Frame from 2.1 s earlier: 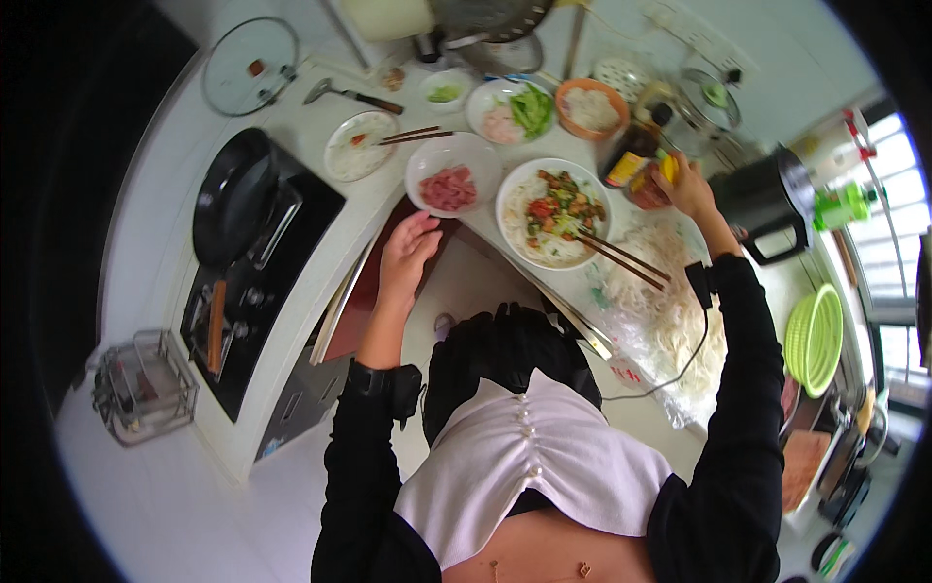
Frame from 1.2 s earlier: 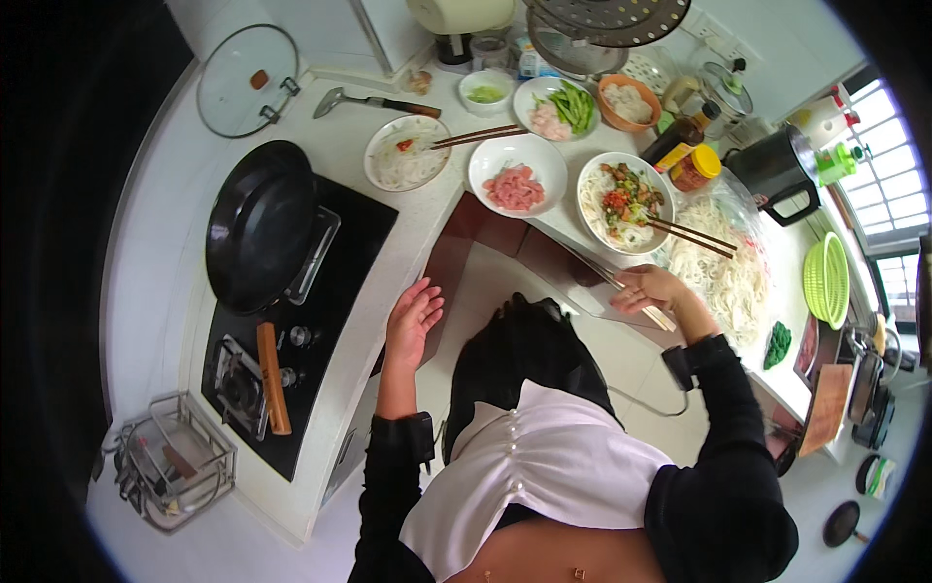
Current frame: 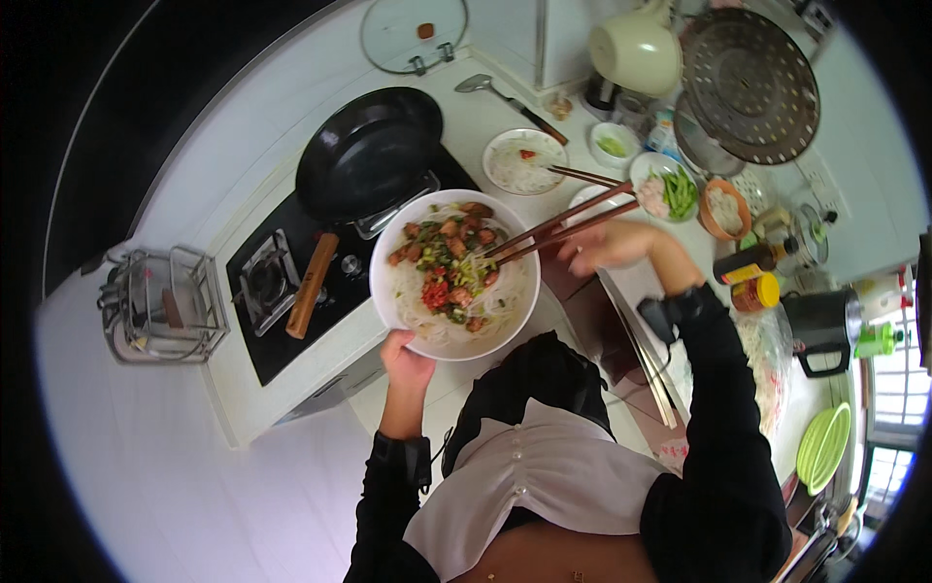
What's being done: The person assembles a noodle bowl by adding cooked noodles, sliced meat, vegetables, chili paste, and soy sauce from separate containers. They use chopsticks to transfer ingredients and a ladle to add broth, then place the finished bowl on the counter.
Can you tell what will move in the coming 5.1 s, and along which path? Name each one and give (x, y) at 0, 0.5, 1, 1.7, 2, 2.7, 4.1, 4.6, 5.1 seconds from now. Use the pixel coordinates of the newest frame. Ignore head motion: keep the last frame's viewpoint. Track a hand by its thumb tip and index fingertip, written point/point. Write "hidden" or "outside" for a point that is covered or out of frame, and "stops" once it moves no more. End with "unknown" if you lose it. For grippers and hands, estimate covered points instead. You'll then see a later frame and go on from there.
large white bowl of noodles with meat and vegetables: (454, 274) (413, 301) (415, 292) (414, 292) (413, 292) (409, 292) (416, 300) (408, 304) (444, 301)
metal spatula with dark handle: (510, 102) (510, 102) (497, 65) (438, 155) (431, 159) (441, 165) (538, 263) (476, 317) (457, 327)
left hand: (408, 333)/(416, 294) (395, 373)/(393, 335) (399, 358)/(400, 325) (398, 344)/(399, 315) (399, 344)/(400, 315) (397, 336)/(396, 307) (402, 321)/(415, 296) (433, 303)/(458, 286) (471, 291)/(485, 285)
right hand: (586, 262)/(560, 234) (551, 127)/(553, 112) (527, 101)/(534, 103) (476, 149)/(488, 153) (475, 157)/(484, 163) (522, 162)/(526, 170) (654, 332)/(644, 315) (547, 434)/(563, 408) (512, 449)/(532, 428)

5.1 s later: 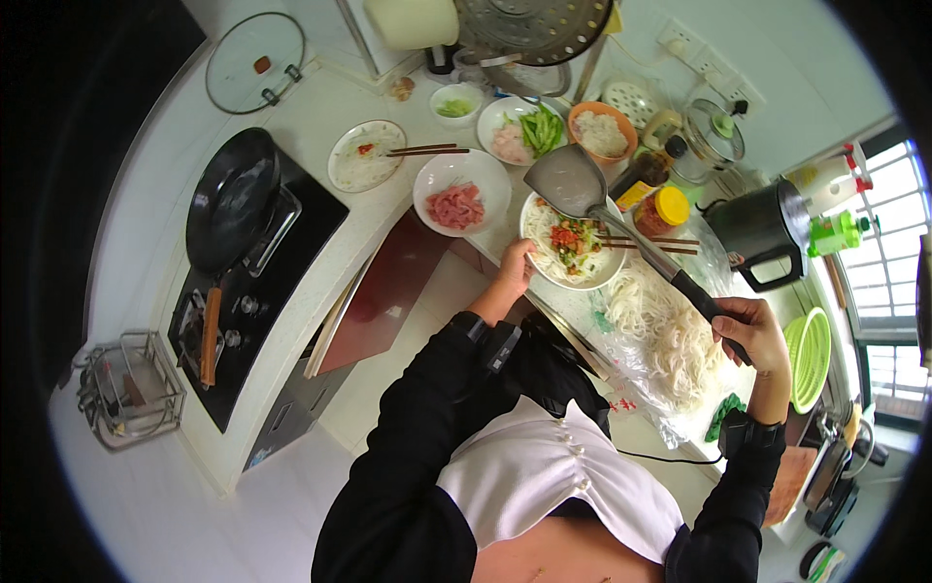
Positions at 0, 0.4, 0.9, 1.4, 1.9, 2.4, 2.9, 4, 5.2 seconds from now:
large white bowl of noodles with meat and vegetables: (572, 239) (561, 236) (539, 228) (516, 220) (492, 212) stops
small rimmed bowl of noodles with chili: (367, 156) (367, 156) (367, 156) (393, 145) (370, 152) (358, 168) (358, 165) (389, 157) (390, 157)
metal spatula with dark handle: (641, 242) (518, 190) (269, 174) (264, 183) (264, 176) (273, 157) (345, 139) (419, 130) (260, 200)
left hand: (531, 246)/(538, 239) (540, 233)/(540, 243) (368, 200)/(371, 203) (394, 179)/(391, 173) (378, 181)/(380, 175) (363, 200)/(355, 185) (358, 198)/(356, 185) (389, 190)/(390, 178) (366, 224)/(380, 223)
right hand: (715, 322)/(707, 308) (619, 252)/(611, 248) (311, 177)/(319, 180) (295, 180)/(302, 181) (305, 173)/(304, 175) (323, 150)/(321, 152) (414, 144)/(408, 141) (496, 165)/(495, 155) (348, 199)/(355, 185)

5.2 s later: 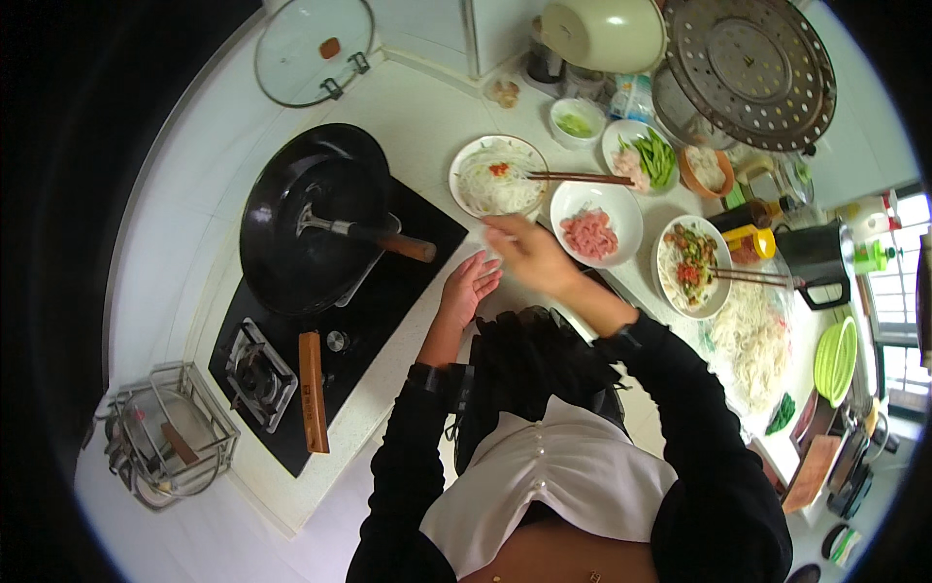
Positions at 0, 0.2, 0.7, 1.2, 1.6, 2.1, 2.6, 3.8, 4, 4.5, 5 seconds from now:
large white bowl of noodles with meat and vegetables: (693, 267) (693, 267) (693, 267) (724, 272) (715, 271) (757, 333) (785, 464) (794, 384) stops
small rimmed bowl of noodles with chili: (498, 178) (498, 178) (498, 178) (488, 178) (487, 179) (553, 189) (738, 348) (762, 401) (755, 422) (755, 440) (777, 437)
left hand: (476, 255)/(486, 251) (491, 256)/(500, 253) (489, 225)/(493, 224) (481, 208)/(493, 207) (479, 213)/(485, 207) (524, 230)/(528, 216) (699, 366)/(702, 348) (733, 420)/(734, 399) (725, 438)/(726, 421) (728, 449)/(729, 434) (757, 449)/(758, 435)
right hand: (491, 240)/(490, 220) (644, 221)/(626, 237) (674, 322)/(664, 323) (684, 317)/(685, 299) (682, 315)/(687, 298) (709, 364)/(717, 338) (745, 476)/(749, 459) (775, 401)/(773, 390) (775, 414)/(769, 405) (784, 470)/(780, 459) (815, 510)/(817, 497)

